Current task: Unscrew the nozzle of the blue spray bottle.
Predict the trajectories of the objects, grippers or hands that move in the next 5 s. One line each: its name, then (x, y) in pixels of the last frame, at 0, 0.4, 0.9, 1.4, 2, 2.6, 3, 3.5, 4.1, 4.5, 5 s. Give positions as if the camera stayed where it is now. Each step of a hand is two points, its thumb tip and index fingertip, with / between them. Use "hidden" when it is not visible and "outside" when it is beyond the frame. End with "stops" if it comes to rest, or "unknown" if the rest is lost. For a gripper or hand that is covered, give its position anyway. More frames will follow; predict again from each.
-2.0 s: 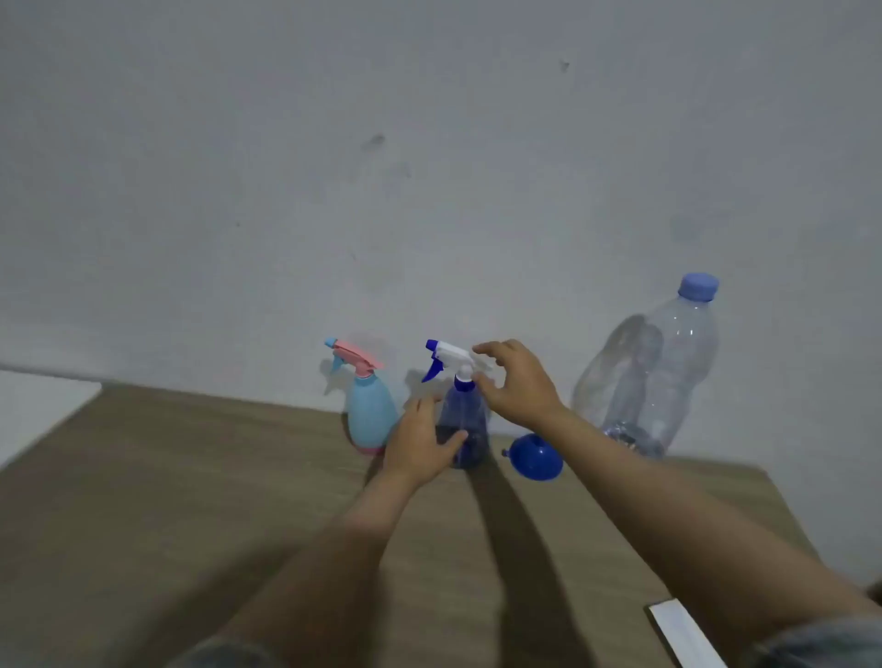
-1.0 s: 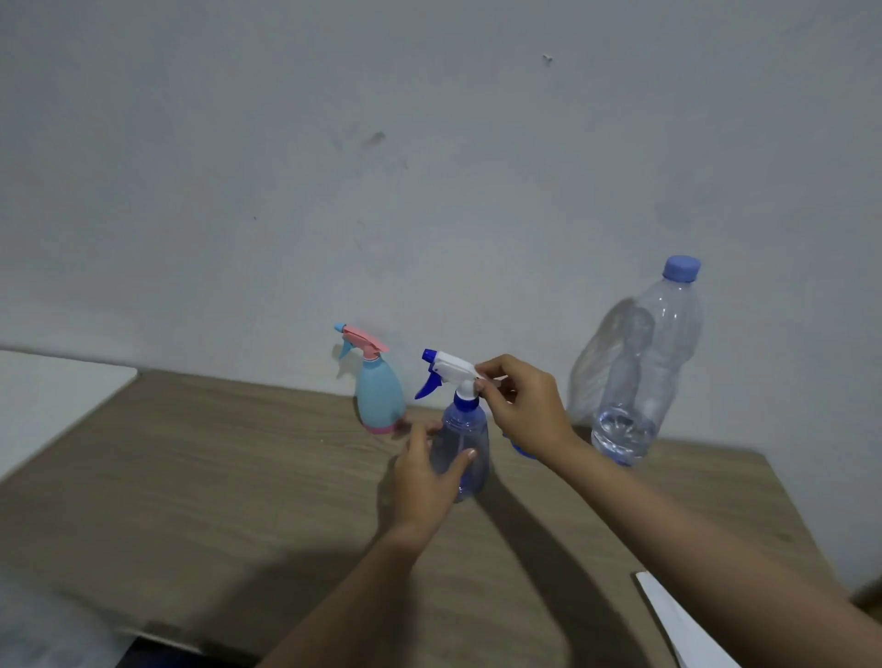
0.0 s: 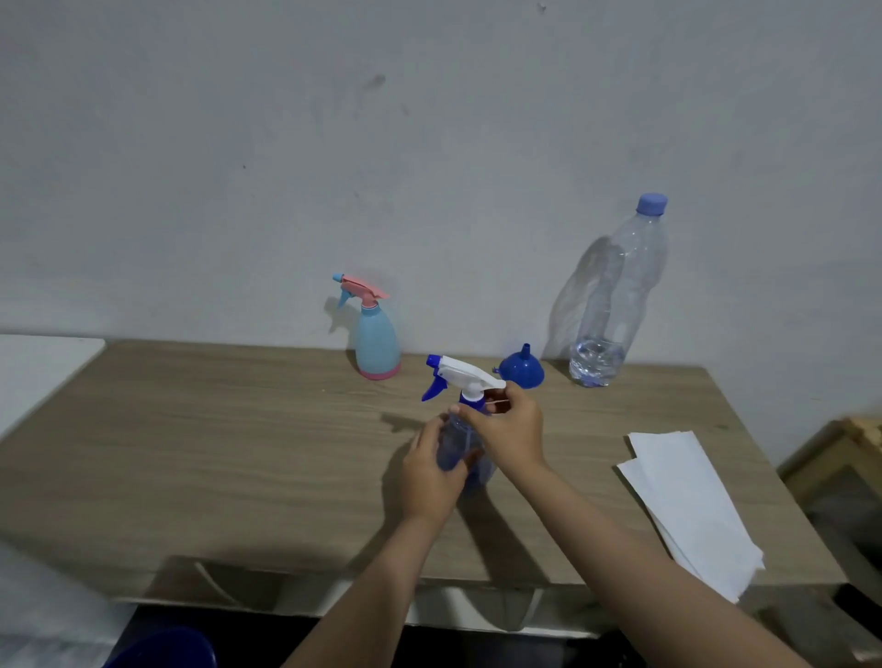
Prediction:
white and blue spray nozzle: (463, 376) (465, 377) (467, 381) (469, 382) (476, 382) (476, 381) (477, 383) (493, 336) (556, 341) (547, 436) (541, 443)
right hand: (452, 407)/(478, 398) (455, 401)/(476, 390) (457, 410)/(486, 394) (466, 410)/(476, 387) (477, 414)/(473, 386) (471, 410)/(479, 394) (467, 409)/(482, 393) (484, 363)/(497, 347) (568, 370)/(584, 366) (569, 449)/(573, 451) (569, 421)/(587, 411)

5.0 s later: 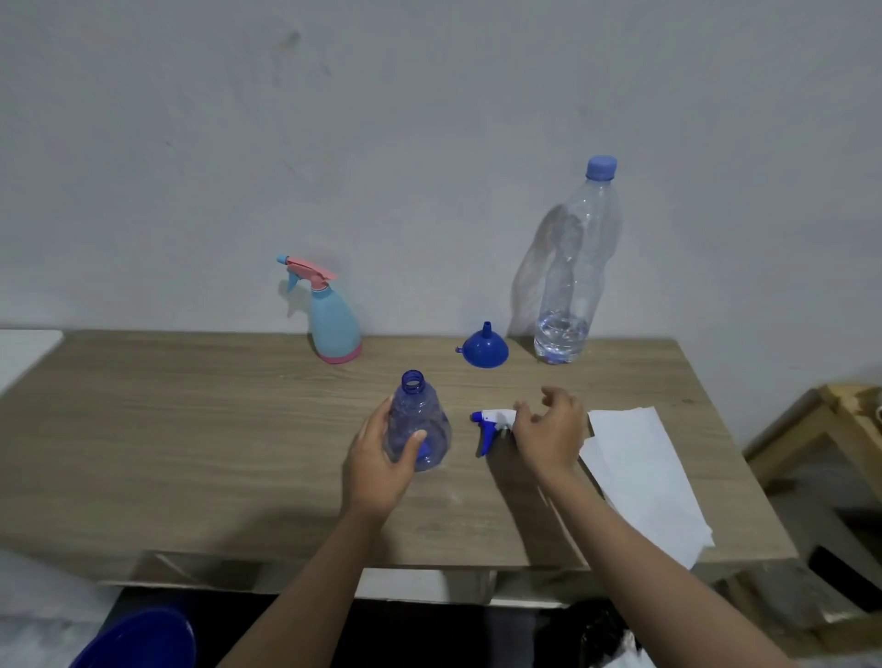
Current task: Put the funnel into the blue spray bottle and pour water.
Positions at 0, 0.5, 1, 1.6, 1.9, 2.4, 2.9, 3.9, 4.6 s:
blue plastic funnel: (485, 348) (479, 348) (471, 334) (441, 335) (428, 332) (410, 336) (410, 359) stops
left hand: (421, 435)/(395, 397) (426, 421)/(413, 395) (422, 425)/(405, 397) (421, 436)/(395, 396) (416, 437)/(398, 400) (418, 433)/(397, 406) (416, 436)/(394, 408) (471, 452)/(434, 413) (623, 253)/(560, 217)
right hand: (521, 402)/(542, 391) (476, 362)/(467, 325) (467, 355)/(465, 318) (432, 337)/(439, 295) (429, 328)/(458, 307) (404, 345)/(441, 327) (394, 379)/(435, 331) (503, 317)/(535, 274) (594, 185)/(598, 161)

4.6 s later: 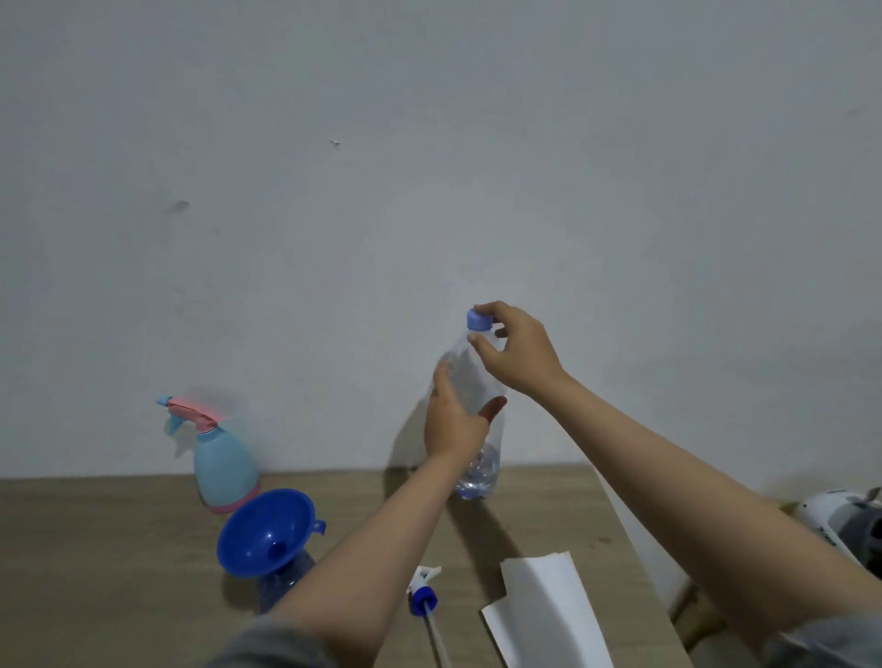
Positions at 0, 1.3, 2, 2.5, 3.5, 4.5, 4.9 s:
large clear plastic water bottle: (478, 404) (450, 585) (441, 582) (448, 580) (439, 584) (438, 584) (433, 591)
light blue bottle cap: (480, 320) (444, 471) (424, 476) (434, 471) (430, 439) outside outside
left hand: (507, 395)/(449, 357) (481, 596)/(412, 506) (460, 607)/(400, 526) (466, 605)/(409, 518) (465, 605)/(410, 508) (466, 605)/(411, 509) (375, 577)/(319, 469)
right hand: (471, 333)/(475, 310) (424, 475)/(453, 455) (417, 480)/(430, 464) (414, 484)/(426, 455) (431, 443)/(417, 412) outside (406, 615)/(514, 546)

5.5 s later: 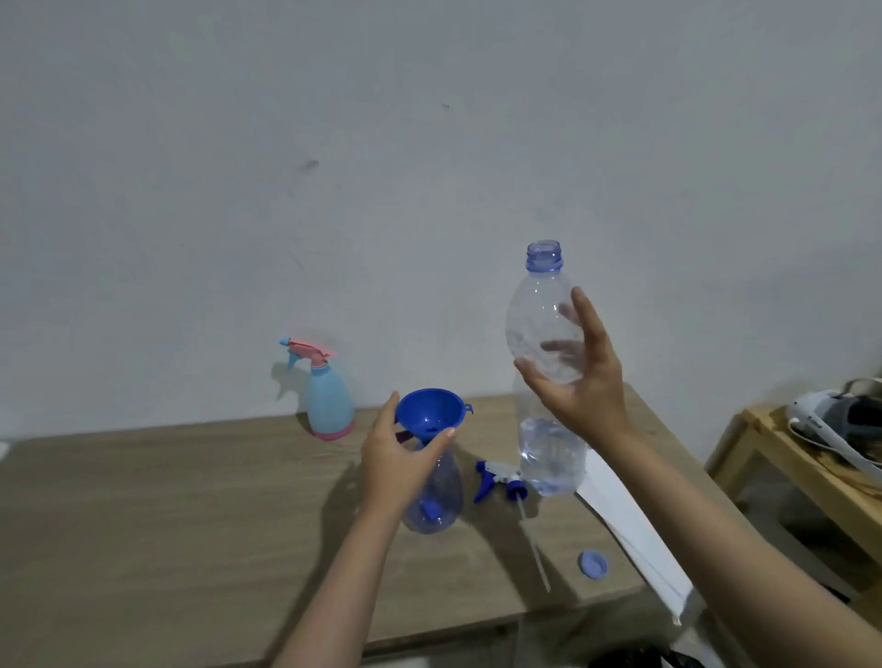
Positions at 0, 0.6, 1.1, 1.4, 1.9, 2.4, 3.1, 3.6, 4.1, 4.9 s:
translucent blue spray bottle body: (436, 493) (436, 493) (436, 493) (436, 493) (436, 493) (436, 493) (436, 493) (436, 493) (436, 493) (423, 478)
blue plastic funnel: (430, 413) (430, 412) (428, 411) (426, 410) (426, 411) (429, 411) (431, 411) (431, 411) (431, 414) (467, 420)
large clear plastic water bottle: (549, 375) (594, 475) (601, 477) (601, 469) (604, 460) (604, 476) (584, 405) (577, 431) (577, 424) (577, 424)
left hand: (456, 433)/(400, 392) (454, 431)/(415, 402) (451, 428)/(408, 395) (451, 428)/(409, 394) (452, 425)/(407, 392) (453, 427)/(409, 394) (453, 429)/(409, 396) (454, 430)/(409, 396) (453, 453)/(391, 414) (436, 480)/(411, 462)
right hand: (519, 361)/(576, 286) (514, 445)/(476, 362) (522, 456)/(468, 381) (525, 459)/(466, 386) (532, 458)/(470, 387) (524, 457)/(473, 377) (554, 393)/(613, 313) (549, 419)/(623, 358) (480, 425)/(506, 365) (449, 446)/(468, 401)

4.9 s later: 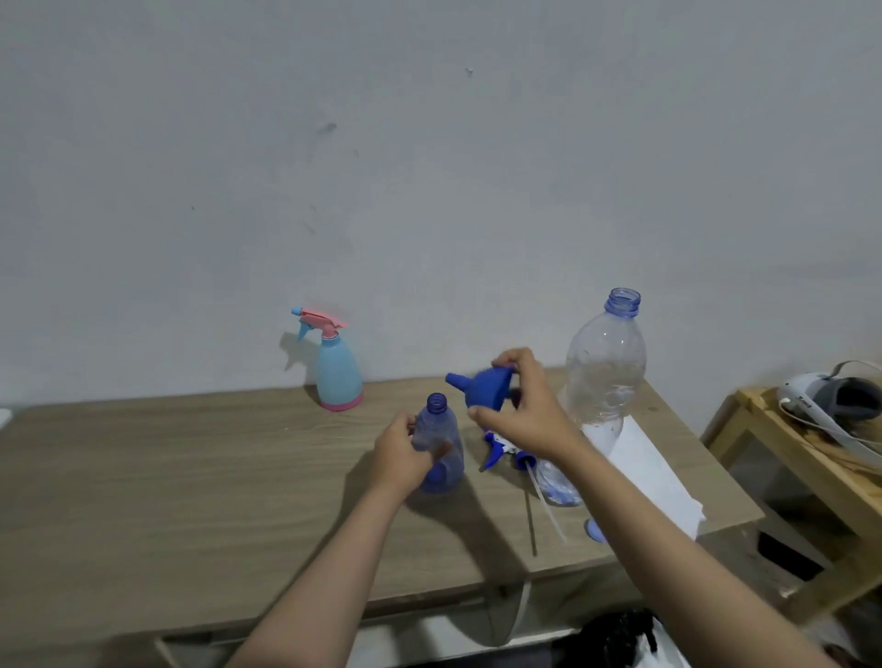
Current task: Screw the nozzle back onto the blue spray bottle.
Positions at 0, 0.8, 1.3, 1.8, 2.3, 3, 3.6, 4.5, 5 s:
white and blue spray nozzle: (503, 445) (503, 445) (496, 439) (493, 434) (486, 348) (448, 242) (424, 292) (411, 381) (417, 386)
blue plastic funnel: (487, 388) (473, 522) stops
left hand: (451, 448)/(426, 431) (439, 452)/(411, 433) (437, 454)/(411, 434) (437, 452)/(412, 431) (435, 455)/(411, 439) (439, 452)/(411, 433) (437, 448)/(408, 427) (438, 452)/(412, 436) (436, 451)/(412, 434)
right hand: (471, 412)/(490, 369) (468, 512)/(488, 486) (483, 439)/(511, 426) (483, 444)/(501, 430) (461, 356)/(478, 337) (410, 248)/(442, 231) (385, 299)/(419, 280) (410, 407)/(421, 392) (420, 415)/(427, 388)

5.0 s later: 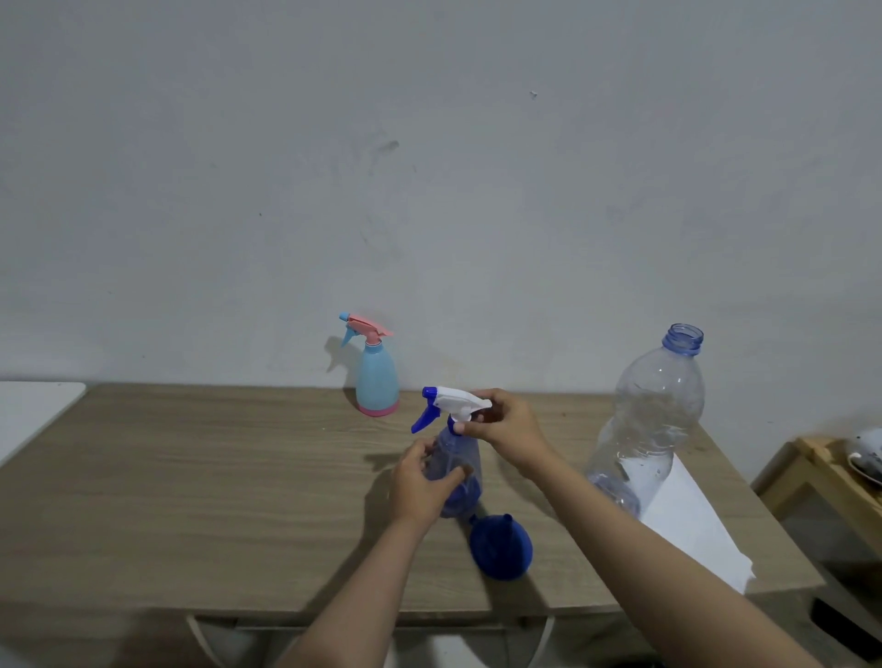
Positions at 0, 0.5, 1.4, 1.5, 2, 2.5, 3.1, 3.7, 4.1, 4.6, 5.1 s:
translucent blue spray bottle body: (456, 470) (456, 471) (452, 474) (452, 474) (453, 474) (454, 474) (443, 472) (378, 505) outside (408, 623) (422, 493)
white and blue spray nozzle: (456, 402) (454, 399) (469, 402) (468, 402) (469, 403) (469, 402) (470, 401) (423, 392) (370, 528) (390, 468) (433, 368)
left hand: (469, 469)/(446, 449) (471, 468)/(448, 449) (467, 473)/(449, 451) (466, 472)/(448, 451) (467, 471)/(448, 450) (464, 472)/(448, 449) (456, 490)/(441, 450) (318, 510)/(283, 488) (261, 601)/(178, 560) (316, 554)/(252, 512) (431, 502)/(405, 452)
right hand: (456, 431)/(465, 405) (450, 433)/(458, 415) (451, 434)/(467, 416) (453, 433)/(460, 415) (452, 437)/(468, 422) (453, 436)/(461, 418) (437, 421)/(500, 399) (399, 396)/(403, 405) (349, 530)/(363, 562) (368, 469)/(383, 514) (425, 366)/(448, 347)

